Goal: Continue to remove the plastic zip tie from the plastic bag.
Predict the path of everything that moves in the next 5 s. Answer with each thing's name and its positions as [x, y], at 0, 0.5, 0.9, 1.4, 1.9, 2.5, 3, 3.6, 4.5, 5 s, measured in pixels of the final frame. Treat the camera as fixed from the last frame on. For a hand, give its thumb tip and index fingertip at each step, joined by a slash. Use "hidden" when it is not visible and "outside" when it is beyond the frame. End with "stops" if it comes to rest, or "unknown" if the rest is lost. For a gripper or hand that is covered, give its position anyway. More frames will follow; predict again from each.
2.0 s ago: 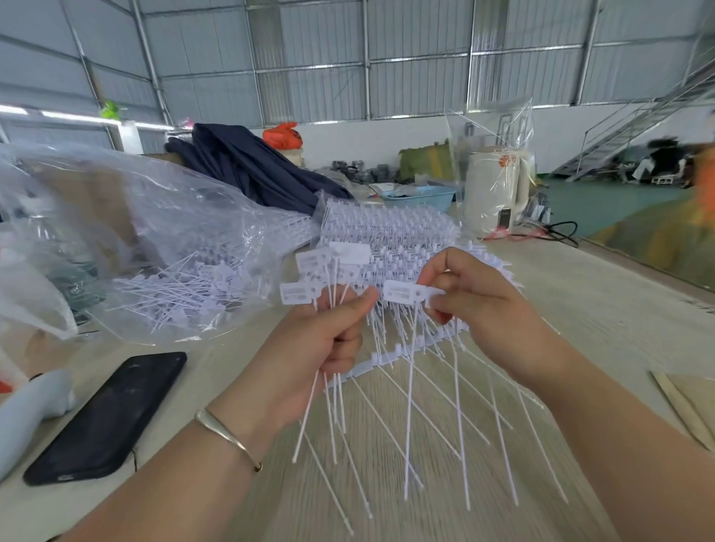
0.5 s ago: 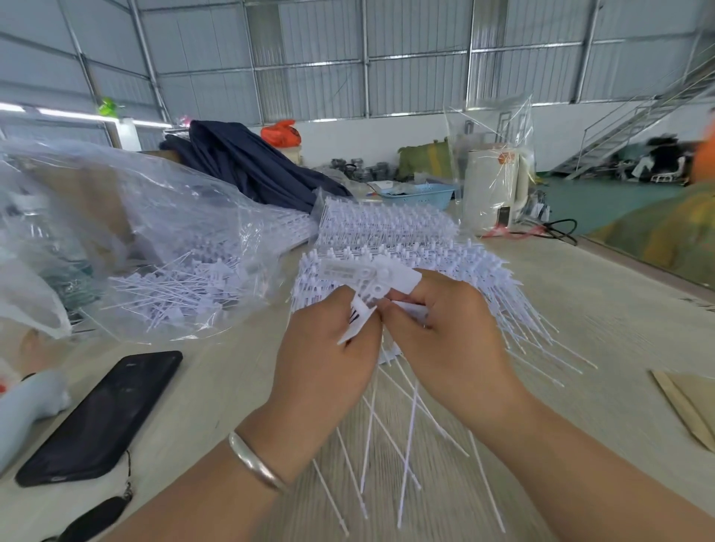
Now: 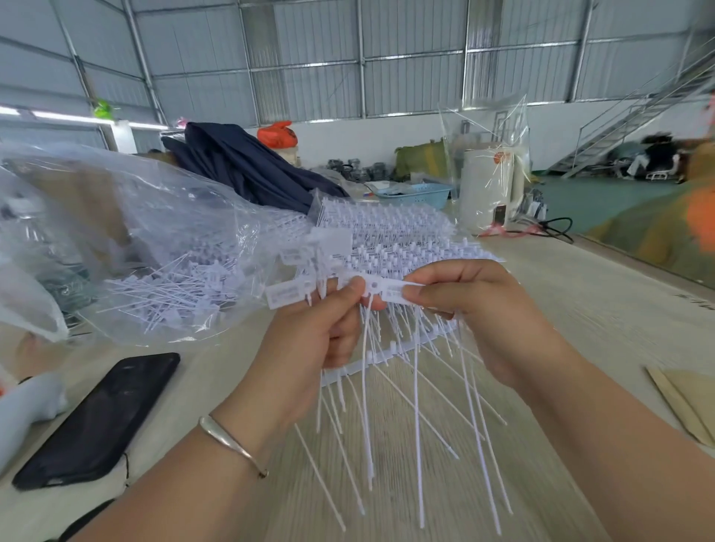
bunch of white zip ties: [318, 296] [329, 300] [320, 293] [292, 281] [243, 290] [331, 317] [326, 303] [352, 298] [315, 303] [319, 301]
short strip of white zip ties: [408, 295] [407, 303] [440, 298] [418, 294] [416, 303] [407, 305] [402, 310] [397, 312] [410, 292] [391, 291]
left hand: [364, 280]/[368, 315] [381, 296]/[374, 330] [350, 277]/[338, 311] [333, 253]/[309, 298] [263, 232]/[254, 308] [397, 314]/[390, 321] [368, 309]/[365, 328] [379, 296]/[350, 338] [357, 298]/[362, 308] [338, 264]/[365, 302]
right hand: [402, 294]/[402, 290] [403, 303]/[406, 304] [426, 291]/[419, 293] [412, 297]/[397, 279] [413, 303]/[396, 288] [401, 311]/[388, 296] [402, 307]/[399, 312] [395, 292]/[386, 302] [413, 308]/[412, 301] [404, 294]/[395, 302]

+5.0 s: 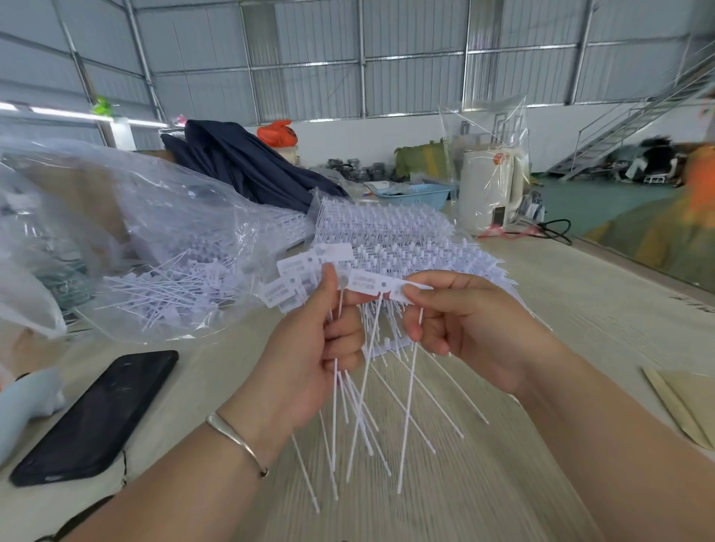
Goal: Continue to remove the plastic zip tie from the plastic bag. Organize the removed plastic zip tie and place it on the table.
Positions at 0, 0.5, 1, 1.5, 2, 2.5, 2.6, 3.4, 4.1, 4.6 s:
bunch of white zip ties: [318, 300] [321, 300] [363, 309] [351, 302] [333, 301] [325, 297] [333, 306] [295, 291] [248, 298] [212, 229]
short strip of white zip ties: [391, 289] [382, 303] [385, 314] [389, 300] [399, 300] [437, 289] [425, 289] hidden hidden hidden
left hand: [338, 262]/[364, 301] [365, 300]/[361, 322] [365, 301]/[371, 335] [361, 289]/[348, 346] [384, 299]/[389, 325] [366, 290]/[355, 319] [368, 287]/[360, 317] [323, 276]/[323, 290] [278, 292]/[260, 311] [231, 252]/[207, 251]
right hand: [404, 293]/[394, 300] [398, 300]/[398, 309] [377, 296]/[383, 335] [393, 292]/[387, 298] [401, 291]/[404, 294] [427, 281]/[432, 286] [415, 286]/[424, 291] [392, 312]/[383, 306] [342, 392]/[350, 371] [337, 391]/[341, 384]

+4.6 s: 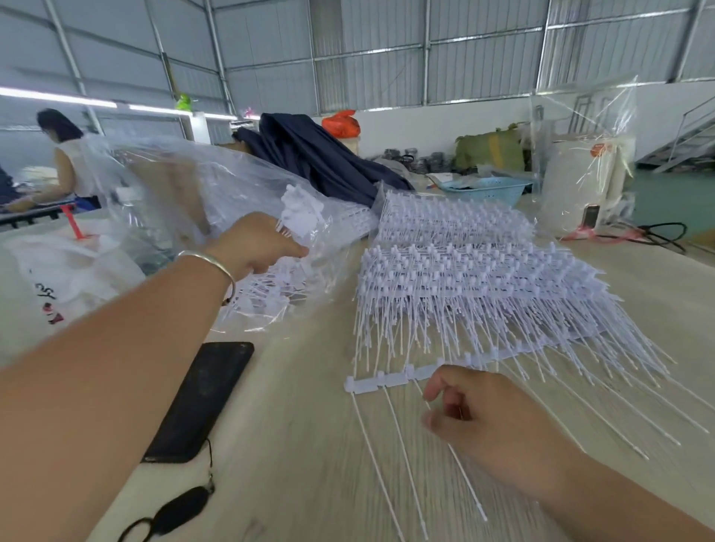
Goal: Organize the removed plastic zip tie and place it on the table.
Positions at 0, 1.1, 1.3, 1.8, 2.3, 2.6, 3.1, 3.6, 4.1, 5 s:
long strip of white zip ties: [464, 364] [464, 364] [445, 378] [463, 367] [488, 358] [501, 346] [545, 310] [490, 360] [492, 373] [507, 369]
left hand: [308, 251]/[287, 249] [359, 326]/[350, 335] [401, 396]/[359, 386] [414, 367]/[399, 372] [442, 349]/[438, 360] [466, 356]/[478, 361] [471, 369]/[469, 313] [454, 325]/[455, 374] [455, 374]/[458, 389] [417, 380]/[418, 399]
right hand: [418, 410]/[422, 403] [437, 423]/[425, 413] [450, 408]/[437, 400] [449, 381]/[444, 349] [444, 368]/[450, 322] [462, 344]/[479, 365] [524, 298]/[484, 293] [452, 373]/[463, 370] [448, 374]/[452, 357] [472, 372]/[465, 367]

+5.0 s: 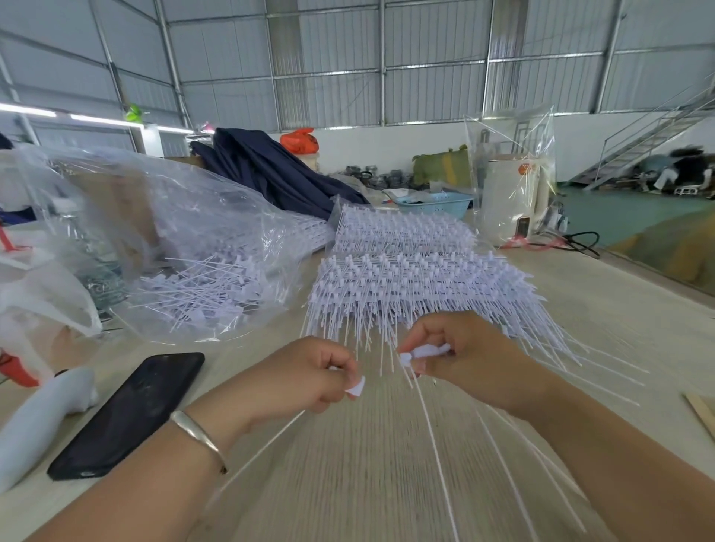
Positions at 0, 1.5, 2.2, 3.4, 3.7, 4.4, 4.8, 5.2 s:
long strip of white zip ties: [436, 355] [421, 349] [421, 362] [418, 328] [413, 354] [426, 363] [437, 339] [437, 336]
small bunch of white zip ties: [341, 391] [348, 339] [363, 349] [340, 323] [318, 339] [318, 332] [340, 325] [344, 325]
left hand: [359, 373]/[359, 390] [383, 346]/[374, 366] [385, 371]/[385, 385] [408, 341]/[406, 332] [349, 339]/[343, 343] [342, 340]/[337, 349] [376, 330]/[361, 344] [383, 330]/[369, 341]
right hand: [407, 361]/[399, 357] [399, 342]/[406, 354] [396, 363]/[394, 373] [398, 320]/[394, 316] [427, 372]/[407, 347] [430, 339]/[446, 346] [433, 312]/[423, 336] [399, 332]/[403, 338]

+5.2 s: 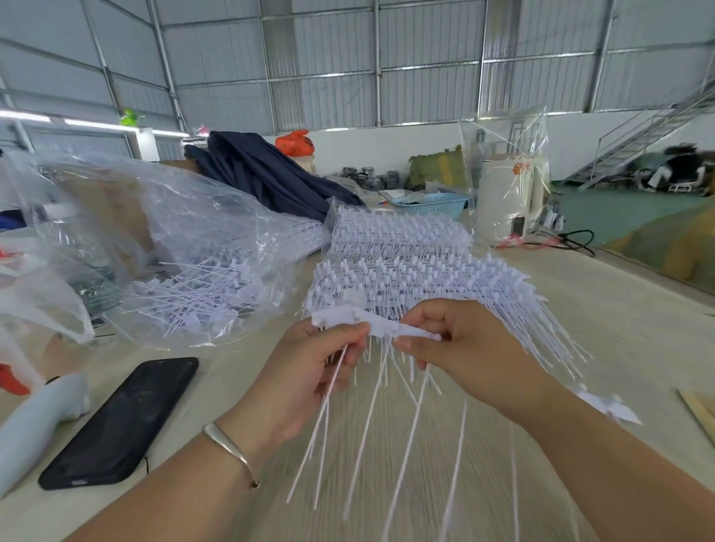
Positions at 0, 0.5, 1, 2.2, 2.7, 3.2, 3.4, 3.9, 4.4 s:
long strip of white zip ties: [430, 338] [422, 334] [427, 345] [432, 339] [425, 338] [430, 337] [431, 341] [432, 346] [422, 376]
small bunch of white zip ties: [337, 329] [338, 327] [343, 336] [357, 330] [356, 318] [339, 326] [360, 327] [360, 342] [357, 360]
left hand: [376, 333]/[362, 344] [382, 340]/[359, 339] [382, 337]/[389, 352] [381, 317]/[380, 357] [379, 322]/[389, 343] [378, 330]/[373, 352] [373, 337]/[374, 356] [379, 356]/[378, 383] [376, 377]/[363, 401]
right hand: [392, 335]/[396, 340] [394, 326]/[395, 341] [404, 330]/[389, 334] [399, 326]/[399, 344] [384, 326]/[378, 331] [394, 330]/[404, 337] [392, 335]/[401, 343] [405, 339]/[395, 342] [419, 362]/[405, 372]

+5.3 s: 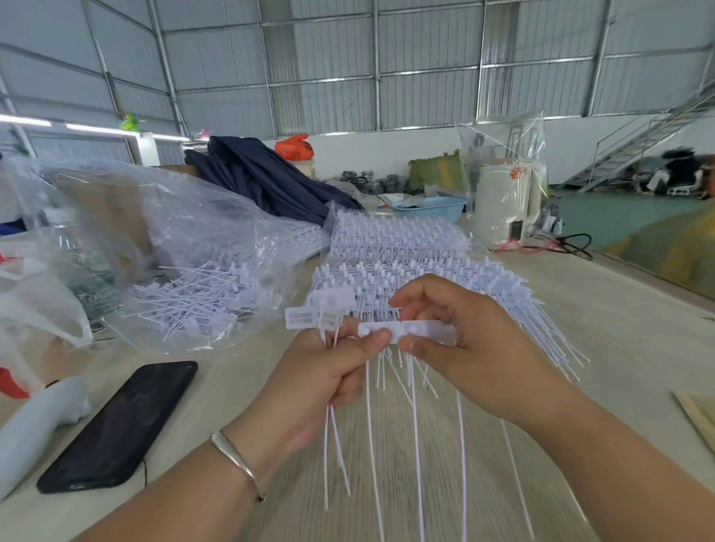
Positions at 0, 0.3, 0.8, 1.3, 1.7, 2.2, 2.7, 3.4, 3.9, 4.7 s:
long strip of white zip ties: [436, 333] [434, 333] [429, 339] [418, 336] [413, 356] [419, 339] [424, 354] [455, 341] [416, 340] [423, 328]
small bunch of white zip ties: [326, 330] [323, 328] [360, 335] [334, 325] [346, 336] [340, 323] [355, 333] [332, 331] [344, 336] [331, 323]
left hand: [394, 338]/[368, 350] [381, 331]/[377, 347] [382, 329]/[388, 372] [385, 324]/[380, 352] [394, 333]/[418, 371] [380, 326]/[384, 353] [384, 339]/[395, 368] [364, 317]/[345, 353] [415, 368]/[380, 365] [376, 326]/[387, 348]
right hand: [396, 337]/[388, 311] [400, 334]/[410, 348] [402, 333]/[404, 352] [403, 332]/[399, 343] [396, 341]/[383, 353] [405, 325]/[408, 343] [407, 338]/[410, 354] [435, 308]/[424, 322] [391, 313]/[390, 326] [400, 324]/[411, 342]

